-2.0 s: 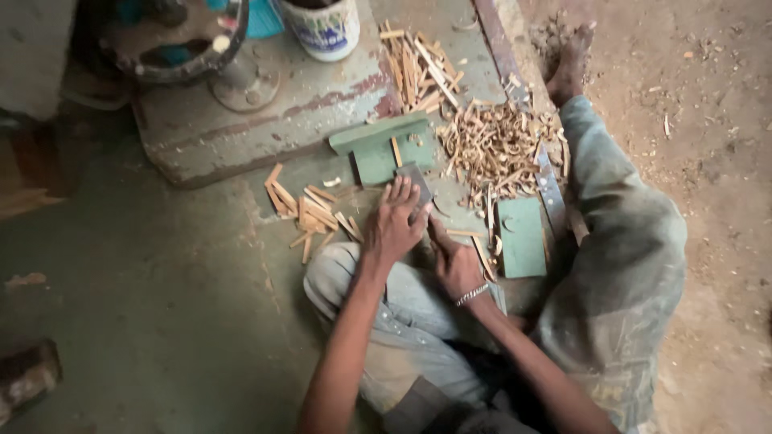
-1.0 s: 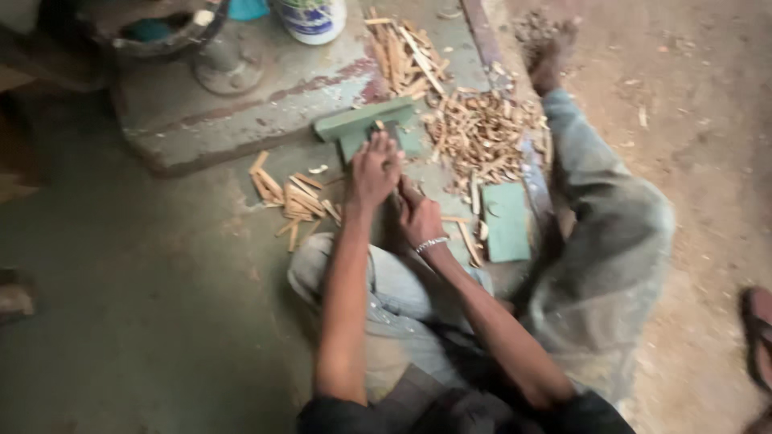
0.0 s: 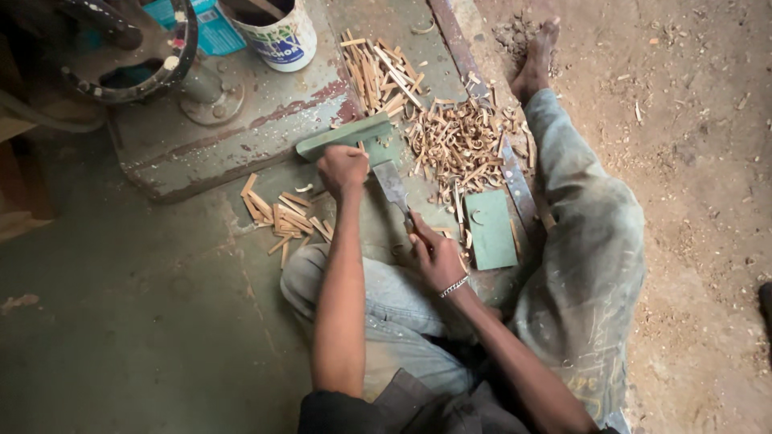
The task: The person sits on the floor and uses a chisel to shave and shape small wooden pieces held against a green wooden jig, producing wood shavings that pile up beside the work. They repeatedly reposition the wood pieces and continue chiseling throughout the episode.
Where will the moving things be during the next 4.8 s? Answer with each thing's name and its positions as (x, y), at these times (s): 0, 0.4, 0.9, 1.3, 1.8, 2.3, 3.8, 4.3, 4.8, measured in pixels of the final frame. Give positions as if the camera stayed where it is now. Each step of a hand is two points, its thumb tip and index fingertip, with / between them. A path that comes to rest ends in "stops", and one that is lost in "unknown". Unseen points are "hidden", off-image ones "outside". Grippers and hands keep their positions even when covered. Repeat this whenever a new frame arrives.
wide chisel with orange handle: (405, 215) (400, 219) (403, 214) (397, 201) (391, 193) (402, 215) (454, 204) (496, 187) (492, 189)
left hand: (363, 152)/(359, 150) (365, 144)/(363, 142) (401, 209)/(396, 189) (399, 190)/(392, 174) (388, 181)/(387, 164) (393, 209)/(392, 190) (366, 152)/(357, 146) (429, 232)/(431, 226) (376, 126)/(374, 120)
right hand: (414, 238)/(414, 210) (411, 242)/(405, 214) (413, 244)/(408, 217) (409, 228)/(406, 203) (399, 219)/(397, 193) (412, 244)/(408, 217) (460, 220)/(452, 204) (498, 205)/(493, 187) (493, 204)/(488, 187)

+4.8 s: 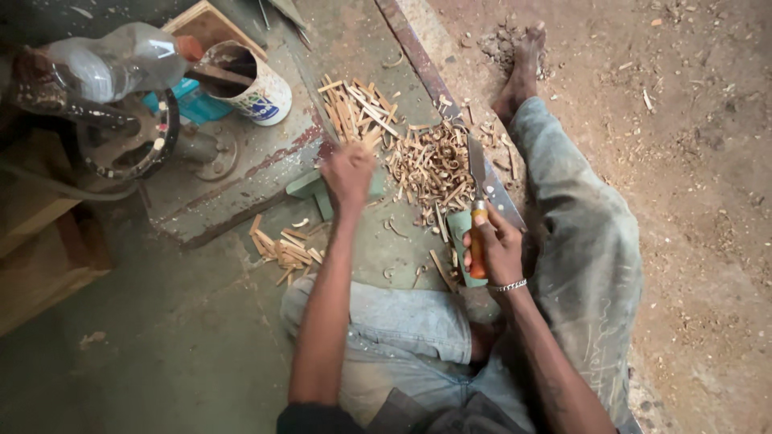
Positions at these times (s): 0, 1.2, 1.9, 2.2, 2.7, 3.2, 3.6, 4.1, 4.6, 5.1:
wide chisel with orange handle: (478, 203) (461, 211) (460, 212) (457, 217) (421, 229) (391, 244) (392, 241) (393, 241) (385, 218) (413, 228)
small wooden strip: hidden hidden (336, 221) (348, 187) stops
left hand: (364, 155)/(362, 150) (335, 258)/(326, 256) (344, 224)/(339, 222) (354, 189)/(347, 183) (349, 181)/(354, 180) (377, 232)/(372, 216) (387, 231)/(379, 215) (390, 227)/(378, 210) (381, 210)/(369, 191) (342, 211)/(338, 202)
right hand: (478, 218)/(476, 201) (461, 226)/(457, 211) (460, 227)/(460, 209) (458, 233)/(456, 214) (428, 257)/(429, 228) (406, 274)/(395, 242) (408, 272)/(399, 241) (409, 266)/(401, 237) (395, 245)/(388, 219) (420, 249)/(426, 224)

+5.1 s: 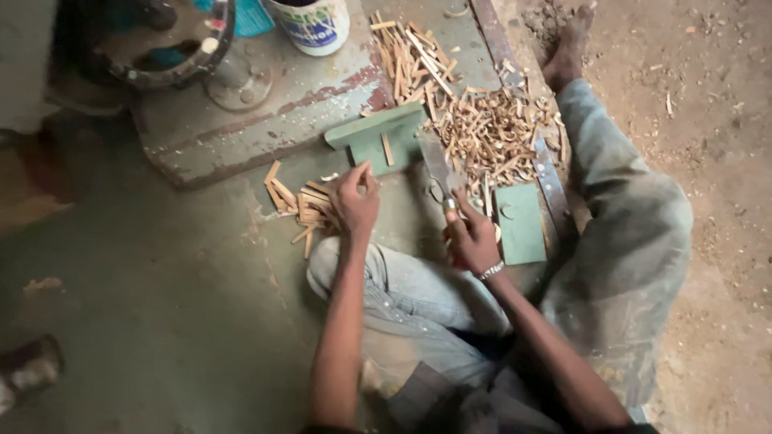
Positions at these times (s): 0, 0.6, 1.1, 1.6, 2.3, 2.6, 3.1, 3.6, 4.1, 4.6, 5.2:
wide chisel with orange handle: (444, 197) (449, 206) (426, 210) (422, 210) (415, 179) (426, 200) (423, 195) (412, 176) (452, 178) (512, 163) (506, 162)
left hand: (370, 169)/(367, 158) (383, 151)/(383, 152) (381, 164)/(375, 152) (421, 196)/(415, 181) (417, 167)/(410, 145) (427, 202)/(417, 176) (424, 191)/(416, 170) (420, 161)/(410, 142) (391, 141)/(383, 137) (424, 129)/(427, 126) (419, 195)/(418, 184)
right hand: (452, 219)/(456, 195) (455, 234)/(457, 208) (434, 244)/(433, 209) (432, 243)/(427, 207) (415, 199)/(413, 170) (432, 229)/(430, 198) (429, 219)/(424, 190) (412, 200)/(408, 164) (460, 199)/(456, 173) (513, 182)/(517, 153) (506, 183)/(510, 157)

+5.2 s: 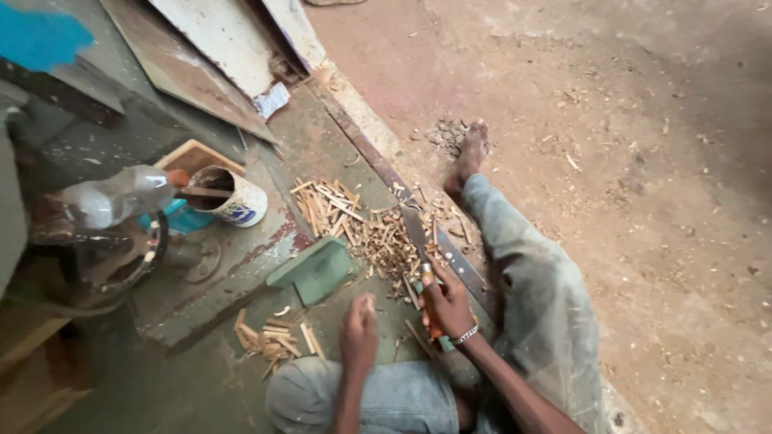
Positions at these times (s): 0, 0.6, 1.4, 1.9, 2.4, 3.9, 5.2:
wide chisel with orange handle: (423, 263) (429, 258) (429, 274) (427, 274) (407, 291) (370, 317) (342, 297)
small wooden strip: hidden hidden hidden (312, 314) (327, 274) (332, 272) hidden
left hand: (369, 309)/(367, 298) (335, 242)/(336, 234) (315, 335)/(310, 339) (315, 312)/(314, 307) (328, 265)/(320, 261) (353, 322)/(347, 294) (331, 287)/(334, 257)
right hand: (426, 281)/(428, 256) (429, 277)/(432, 254) (427, 287)/(431, 264) (426, 287)/(429, 265) (414, 318)/(412, 286) (385, 343)/(374, 317) (340, 311)/(332, 287)

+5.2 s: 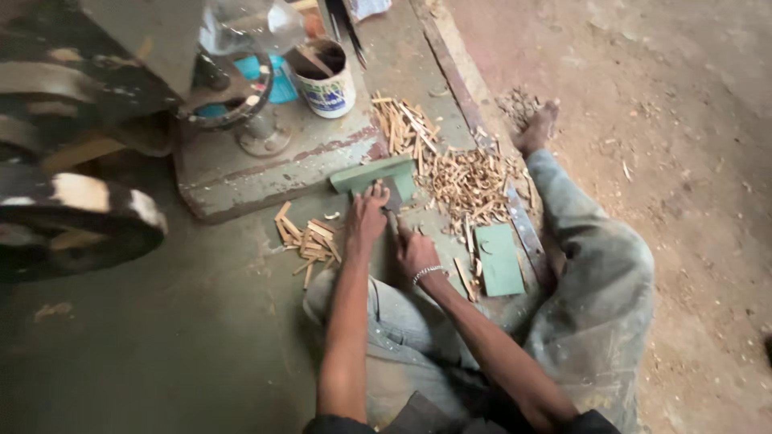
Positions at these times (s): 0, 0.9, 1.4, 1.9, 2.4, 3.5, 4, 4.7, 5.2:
wide chisel with orange handle: (393, 221) (434, 239) (423, 243) (410, 249) (408, 241) (423, 236) (421, 243) (418, 251) (415, 239)
left hand: (382, 209)/(392, 181) (397, 198)/(383, 191) (386, 190)/(385, 191) (411, 229)/(406, 221) (408, 223)/(407, 210) (391, 191)/(388, 191) (385, 182)/(385, 190) (419, 241)/(407, 228) (417, 231)/(407, 218)
right hand: (393, 232)/(391, 207) (436, 265)/(437, 241) (425, 268)/(426, 240) (420, 279)/(414, 247) (415, 268)/(410, 234) (424, 258)/(425, 234) (424, 268)/(423, 240) (424, 278)/(423, 253) (420, 267)/(418, 241)

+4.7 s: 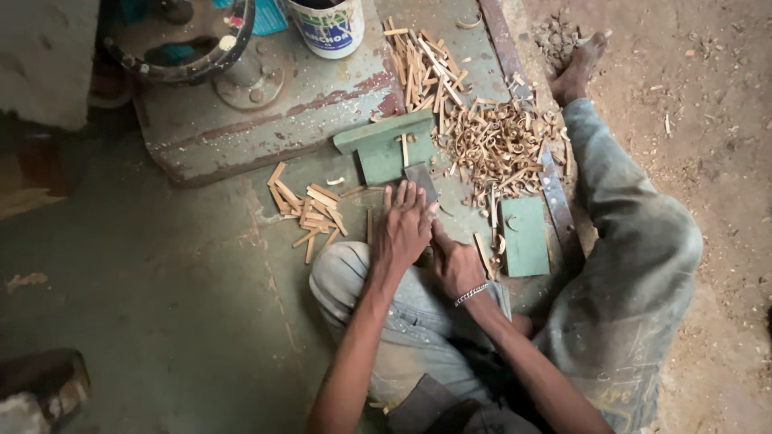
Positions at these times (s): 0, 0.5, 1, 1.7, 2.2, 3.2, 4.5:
wide chisel with orange handle: (431, 217) (428, 203) (421, 188) (454, 200) (458, 200) (465, 202) (421, 226)
small wooden strip: (404, 151) (404, 151) (404, 151) (403, 145) (418, 172) hidden hidden
left hand: (432, 207)/(419, 190) (431, 195)/(419, 178) (423, 177)/(413, 159) (404, 141)/(393, 128) (406, 175)/(402, 159) (340, 197)/(337, 194) (403, 200)/(400, 186)
right hand: (436, 247)/(436, 220) (432, 234)/(431, 206) (421, 215)/(420, 190) (454, 217)/(456, 192) (458, 219)/(461, 193) (465, 216)/(463, 193) (430, 257)/(431, 225)

